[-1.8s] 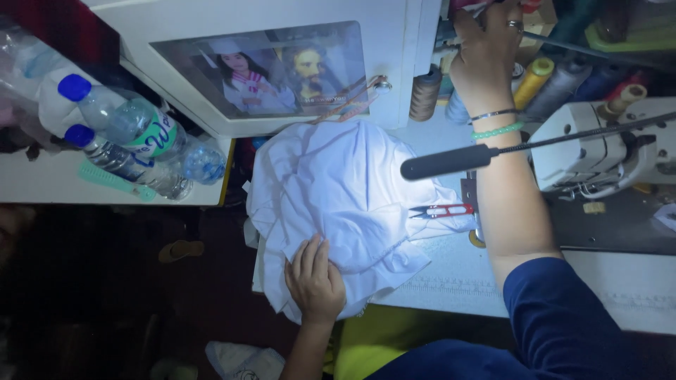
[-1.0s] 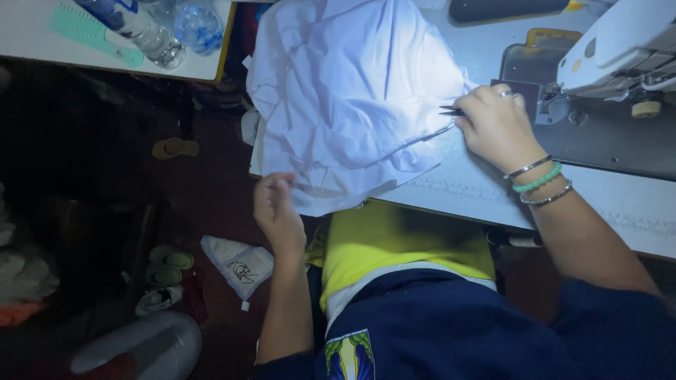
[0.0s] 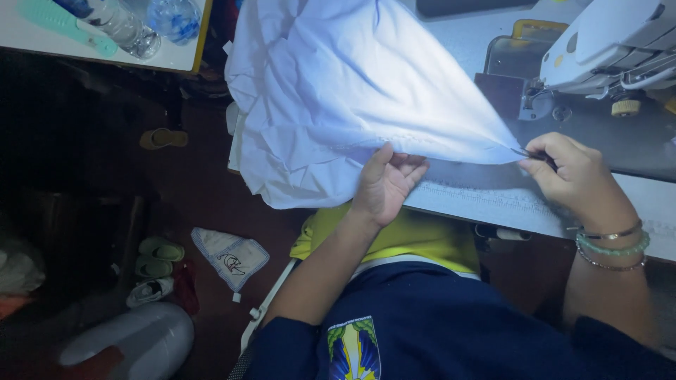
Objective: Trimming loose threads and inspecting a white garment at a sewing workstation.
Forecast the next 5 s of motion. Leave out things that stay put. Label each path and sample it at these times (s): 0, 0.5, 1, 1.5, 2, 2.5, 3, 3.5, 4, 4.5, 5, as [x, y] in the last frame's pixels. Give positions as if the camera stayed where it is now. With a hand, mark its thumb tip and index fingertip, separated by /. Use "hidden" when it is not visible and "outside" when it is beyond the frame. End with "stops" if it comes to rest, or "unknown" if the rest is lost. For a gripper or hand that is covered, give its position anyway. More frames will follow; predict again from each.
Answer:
white garment: [364, 84] [360, 88] [357, 93] [358, 93] [356, 93] [355, 95] [354, 96] stops
red thread snips: [543, 158] [511, 150] [439, 168] [434, 160] [431, 163] [430, 164] [440, 167] [433, 163] [428, 163] [437, 162] [424, 161]
left hand: [391, 145]/[396, 159] [397, 157]/[399, 176] [408, 165]/[409, 161] [417, 170]/[407, 155] [421, 170]/[410, 153] [420, 170]/[409, 154] [422, 175]/[413, 157] [418, 172]/[414, 162] [414, 179]/[413, 178] [419, 169]/[418, 165] [420, 169]/[424, 165]
right hand: [527, 164]/[531, 161] [509, 164]/[488, 136] [433, 174]/[432, 161] [428, 166]/[431, 151] [429, 167]/[432, 157] [431, 164]/[433, 159] [438, 166]/[438, 163] [428, 163]/[431, 156] [425, 163]/[426, 157] [430, 163]/[432, 155] [415, 166]/[416, 154]

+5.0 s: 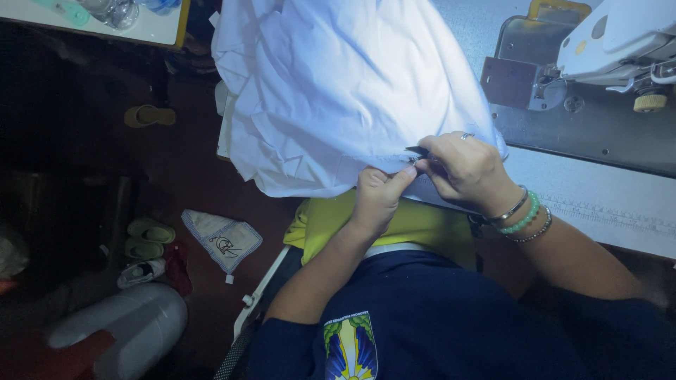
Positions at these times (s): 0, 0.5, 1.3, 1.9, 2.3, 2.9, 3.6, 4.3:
left hand: [421, 162]/[425, 158] [424, 163]/[422, 158] [416, 170]/[417, 165] [416, 171]/[414, 177] [416, 172]/[418, 176] [418, 170]/[417, 185] [415, 168]/[413, 192] [391, 161]/[391, 158]

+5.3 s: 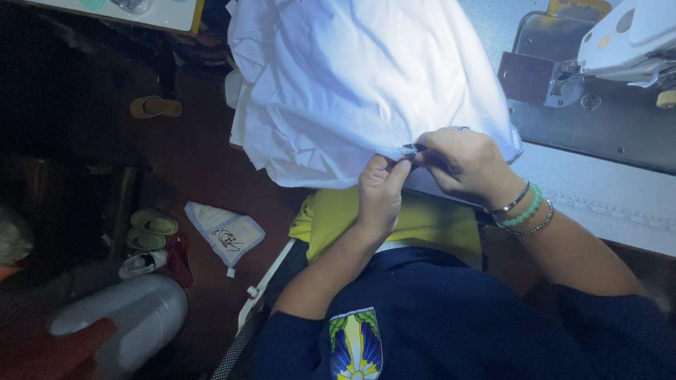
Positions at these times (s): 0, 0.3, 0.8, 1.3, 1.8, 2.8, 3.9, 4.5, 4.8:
red thread snips: [421, 149] [420, 151] [426, 152] [421, 151] [417, 150] [545, 161] [565, 156] stops
left hand: [409, 158]/[411, 152] [410, 158]/[412, 154] [412, 159]/[415, 154] [411, 160]/[417, 158] [407, 161]/[416, 162] [371, 145]/[403, 149] [364, 159]/[399, 158] [406, 170]/[408, 168] [406, 169]/[408, 167]
right hand: [415, 154]/[418, 148] [416, 156]/[417, 152] [426, 155]/[427, 155] [417, 157]/[422, 153] [418, 154]/[420, 153] [538, 170]/[542, 147] [455, 149]/[452, 153] [424, 159]/[425, 163] [440, 151]/[440, 155]

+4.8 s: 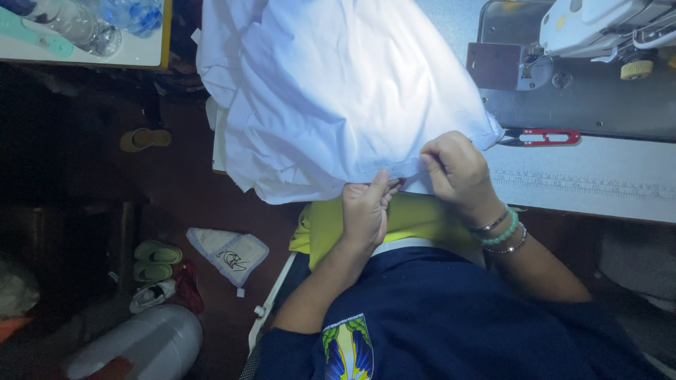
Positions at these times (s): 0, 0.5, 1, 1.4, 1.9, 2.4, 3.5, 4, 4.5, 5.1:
red thread snips: [541, 137] [541, 137] [541, 137] [541, 137] [541, 137] [541, 137] [541, 137] [530, 132] [456, 172] [442, 166]
left hand: [391, 171]/[394, 169] [390, 169]/[394, 169] [378, 170]/[386, 168] [374, 172]/[381, 170] [376, 171]/[380, 167] [417, 163]/[395, 148] [405, 167]/[390, 151] [409, 168]/[402, 157] [418, 162]/[405, 147] [407, 172]/[399, 160]
right hand: [420, 150]/[421, 155] [417, 151]/[419, 154] [454, 143]/[454, 151] [511, 128]/[507, 133] [453, 159]/[452, 165] [484, 157]/[482, 159] outside [544, 132]/[534, 123] [443, 173]/[444, 149] [431, 171]/[437, 154]

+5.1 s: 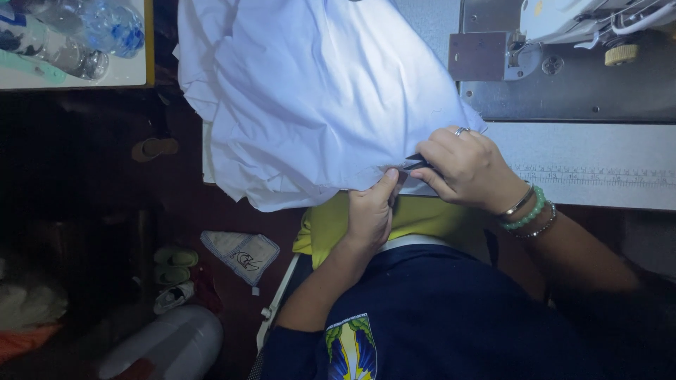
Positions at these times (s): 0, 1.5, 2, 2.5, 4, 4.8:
red thread snips: [425, 164] [411, 158] [410, 159] [424, 155] stops
left hand: [395, 170]/[386, 158] [398, 167]/[390, 149] [399, 167]/[392, 149] [400, 160]/[397, 152] [394, 153]/[393, 165] [399, 160]/[395, 167]
right hand: [411, 170]/[419, 152] [404, 160]/[418, 157] [404, 158]/[419, 159] [411, 162]/[422, 156] stops

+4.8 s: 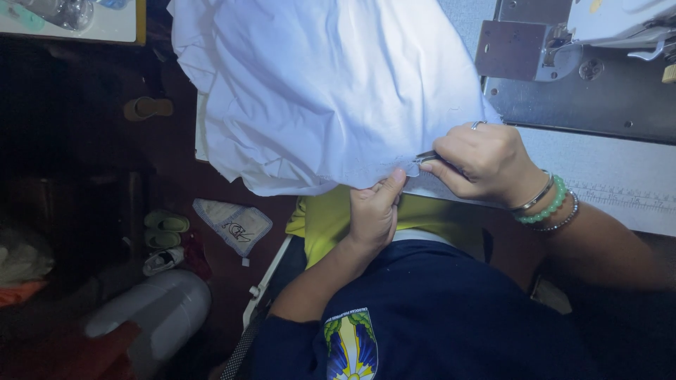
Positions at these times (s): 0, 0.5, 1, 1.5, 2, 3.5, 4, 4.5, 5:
white garment: [339, 89] [339, 89] [338, 87] [336, 89] [322, 81] [328, 55] [317, 55] [335, 35] [330, 34]
red thread snips: [434, 157] [433, 158] [448, 150] [422, 154] [497, 153] [536, 124] [409, 70] [465, 32] [454, 30]
left hand: [409, 159]/[404, 166] [407, 159]/[404, 166] [405, 164]/[401, 168] [409, 161]/[404, 147] [411, 167]/[378, 202] [240, 130]/[241, 122] [294, 114]/[244, 76] [311, 19]/[226, 21] outside
right hand: [422, 158]/[440, 158] [425, 155]/[443, 161] [439, 144]/[445, 160] [410, 160]/[414, 141] [475, 147]/[479, 145] [538, 125]/[530, 78] [401, 59]/[380, 45] outside [430, 11]/outside

